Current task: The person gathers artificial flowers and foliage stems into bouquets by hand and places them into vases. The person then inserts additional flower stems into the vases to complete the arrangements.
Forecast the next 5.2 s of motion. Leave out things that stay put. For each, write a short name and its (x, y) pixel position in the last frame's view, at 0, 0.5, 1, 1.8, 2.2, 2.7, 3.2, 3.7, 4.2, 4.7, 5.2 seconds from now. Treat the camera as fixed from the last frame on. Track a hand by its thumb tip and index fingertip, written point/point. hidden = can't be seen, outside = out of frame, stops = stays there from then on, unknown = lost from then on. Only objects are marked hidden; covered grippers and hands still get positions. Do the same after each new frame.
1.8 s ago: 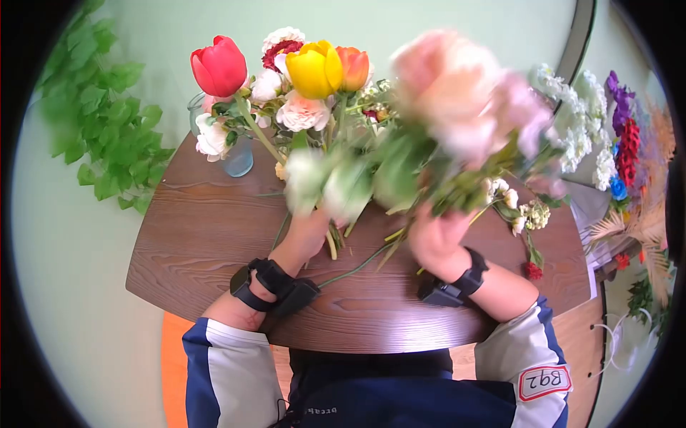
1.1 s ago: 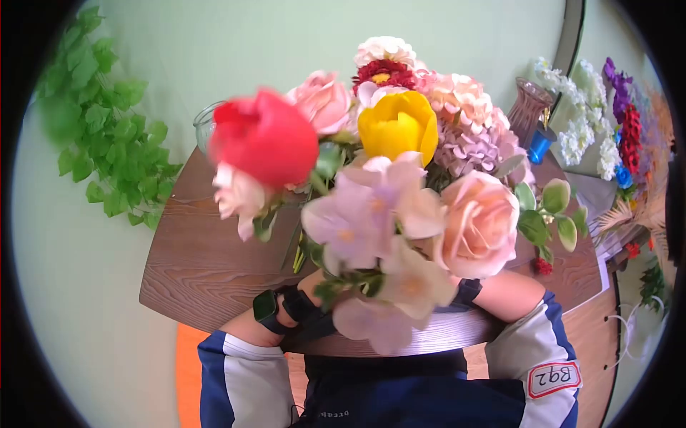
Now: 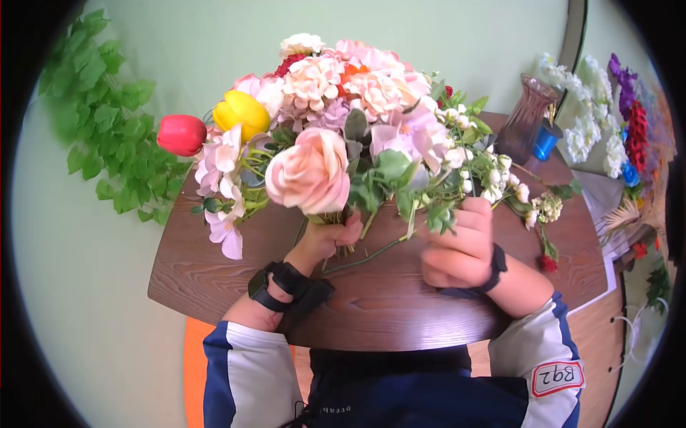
mixed bouquet with tulips and roses: (316, 139) (365, 207) (371, 199) (373, 178) (358, 167) (380, 163) (383, 171) (360, 137) (320, 133) (283, 122) (261, 122)
left hand: (355, 233)/(355, 218) (332, 254)/(333, 230) (337, 251)/(336, 226) (343, 234)/(340, 210) (358, 215)/(352, 191) (363, 214)/(354, 190) (366, 227)/(358, 201) (357, 222)/(356, 199) (349, 203)/(345, 195) (336, 197)/(327, 208) (323, 188)/(316, 201)
right hand: (422, 254)/(417, 253) (473, 213)/(480, 166) (496, 196)/(479, 134) (529, 116)/(495, 114) (547, 133)/(534, 106) (468, 245)/(476, 171) (466, 219)/(461, 182) (439, 277)/(427, 245) (460, 212)/(454, 183) (436, 165)/(439, 161) (425, 178)/(428, 159)

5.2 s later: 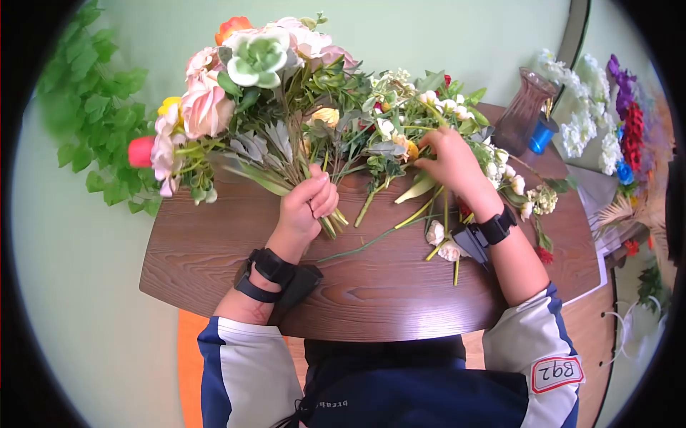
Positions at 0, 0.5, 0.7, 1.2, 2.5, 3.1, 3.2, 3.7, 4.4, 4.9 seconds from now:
mixed bouquet with tulips and roses: (257, 107) (282, 113) (287, 110) (288, 120) (300, 116) (302, 116) (295, 114) (258, 113) (294, 106) (277, 108)
pale pink three-bloom peony stem: hidden (456, 101) (473, 96) (508, 52) (454, 107) (455, 109) (455, 110) (441, 130) (403, 151) (428, 134)
small red flower stem with leaf: hidden hidden hidden hidden hidden hidden hidden (361, 148) (352, 204) (333, 207)
left hand: (320, 175)/(313, 189) (338, 180)/(328, 190) (341, 184)/(331, 192) (343, 188)/(333, 198) (348, 189)/(339, 198) (349, 191)/(340, 200) (347, 187)/(337, 197) (327, 171)/(323, 187) (348, 188)/(348, 178) (338, 182)/(337, 177)
right hand: (422, 166)/(426, 148) (473, 143)/(468, 126) (487, 129)/(483, 113) (525, 94)/(522, 77) (483, 99)/(476, 90) (471, 102)/(465, 96) (468, 105)/(464, 99) (447, 133)/(456, 143) (412, 150)/(435, 163) (436, 137)/(462, 149)

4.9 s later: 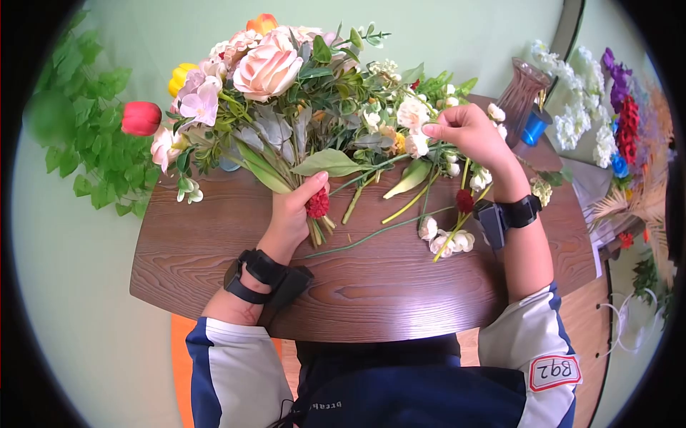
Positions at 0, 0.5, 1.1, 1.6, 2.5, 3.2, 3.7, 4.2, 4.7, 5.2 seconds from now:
mixed bouquet with tulips and roses: (257, 102) (255, 101) (227, 99) (233, 96) (259, 92) (221, 98) (304, 129) (322, 118) (344, 99) (359, 120)
pale pink three-bloom peony stem: (416, 125) (412, 136) (462, 119) (462, 118) (454, 118) (452, 90) (518, 58) (622, 181) (446, 199) (492, 186)
small red flower stem with leaf: (317, 203) (319, 205) (297, 189) (297, 184) (315, 194) (326, 235) stops
left hand: (322, 177)/(321, 172) (324, 179)/(322, 173) (295, 161)/(292, 163) (291, 157)/(287, 164) (308, 169)/(301, 150) (295, 158)/(288, 175) (326, 199)/(322, 205) (347, 206)/(339, 197) (363, 198)/(349, 177) (373, 220)/(367, 194)
right hand: (425, 128)/(452, 141) (429, 138)/(450, 143) (476, 125)/(488, 130) (478, 123)/(491, 128) (458, 131)/(495, 154) (456, 106)/(476, 133) (501, 79)/(486, 78) (589, 203)/(558, 132) (416, 202)/(418, 181) (438, 161)/(445, 139)

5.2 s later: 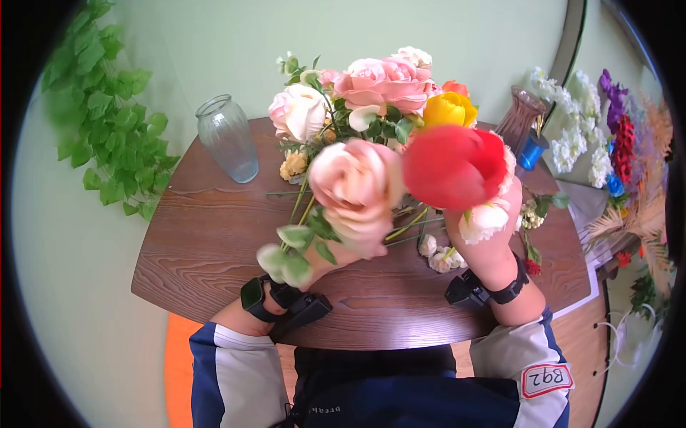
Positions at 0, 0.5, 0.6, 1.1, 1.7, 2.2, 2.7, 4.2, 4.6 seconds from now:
mixed bouquet with tulips and roses: (370, 144) (346, 123) (341, 117) (325, 119) (251, 117) (252, 120) (273, 117) (280, 122) (291, 116)
pale pink three-bloom peony stem: (482, 203) (440, 213) (421, 204) (347, 99) (175, 117) (176, 119) (214, 114) (242, 114) (296, 117)
white bud and greenery bunch: hidden hidden hidden hidden (440, 129) (440, 129) (451, 144) (444, 146) (438, 142)
left hand: (378, 235)/(373, 212) (372, 220)/(368, 199) (367, 220)/(366, 202) (356, 218)/(348, 210) (323, 186)/(312, 196) (316, 181)/(305, 192) (329, 190)/(320, 199) (330, 190)/(322, 194) (333, 193)/(324, 185)
right hand: (439, 183)/(444, 164) (409, 208)/(408, 180) (404, 201)/(397, 165) (408, 196)/(397, 177) (440, 147)/(437, 137) (420, 202)/(409, 171) (429, 185)/(413, 173) (429, 211)/(420, 205) (414, 186)/(427, 196)

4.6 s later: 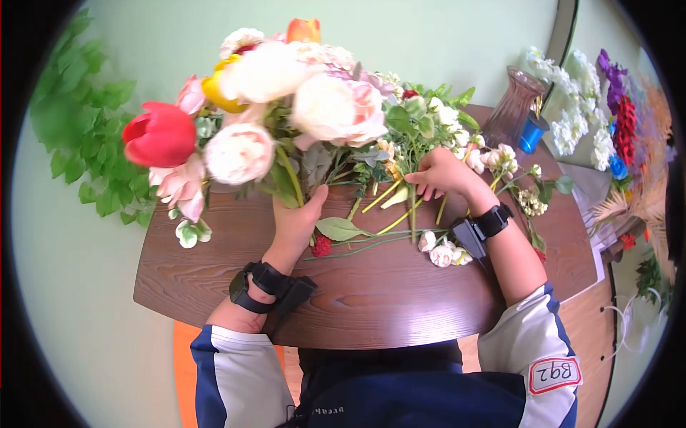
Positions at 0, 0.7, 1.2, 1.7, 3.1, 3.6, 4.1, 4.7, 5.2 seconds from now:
mixed bouquet with tulips and roses: (273, 112) (271, 107) (343, 101) (345, 108) (371, 122) (374, 126) (291, 102) (281, 146) (296, 146)
pale pink three-bloom peony stem: (279, 112) hidden hidden hidden hidden hidden (262, 62) (262, 226) (304, 218)
white bud and greenery bunch: (429, 128) (573, 121) (482, 225) (484, 167) (407, 246) (428, 237) (446, 196) (496, 84) (451, 117)
left hand: (323, 188)/(313, 181) (308, 175)/(292, 171) (318, 181)/(301, 182) (339, 209)/(324, 182) (352, 235)/(358, 224) (367, 242)/(378, 206) (331, 187)/(321, 197) (288, 216)/(284, 215) (277, 200)/(274, 200)
right hand: (408, 175)/(423, 186) (477, 106)/(482, 98) (358, 264)/(360, 253) (379, 176)/(389, 190) (378, 253)/(361, 231) (405, 237)/(376, 223) (385, 204)/(373, 196) (451, 111)/(462, 136) (450, 158)/(458, 163)

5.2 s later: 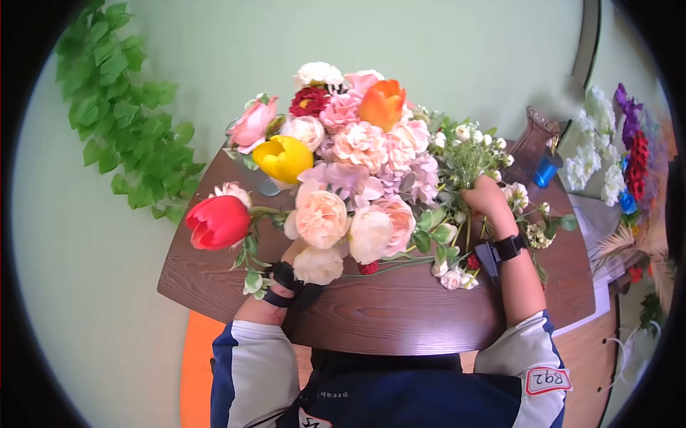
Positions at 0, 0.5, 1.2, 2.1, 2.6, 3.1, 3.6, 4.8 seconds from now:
mixed bouquet with tulips and roses: (332, 171) (242, 155) (117, 147) (79, 154) (146, 115) (199, 113) (198, 108) (211, 129)
pale pink three-bloom peony stem: (334, 235) (212, 196) (69, 212) hidden hidden (205, 108) (153, 94) (206, 146)
white bud and greenery bunch: (472, 155) (489, 168) (471, 177) stops
clear bluish glass vase: (263, 177) (263, 177) (263, 177) (228, 224) (244, 224) (245, 221) (245, 221) (249, 185)
left hand: (312, 218)/(309, 217) (308, 189)/(303, 194) (196, 164)/(194, 180) (141, 153)/(138, 173) (222, 157)/(212, 169) (248, 176)/(249, 168) (246, 191)/(248, 185) (245, 182)/(217, 164)
right hand: (468, 192)/(475, 197) (458, 192)/(479, 199) (273, 189)/(261, 147) (223, 238)/(227, 231) (238, 228)/(245, 218) (236, 213)/(246, 191) (205, 184)/(243, 129) (299, 282)/(288, 249)

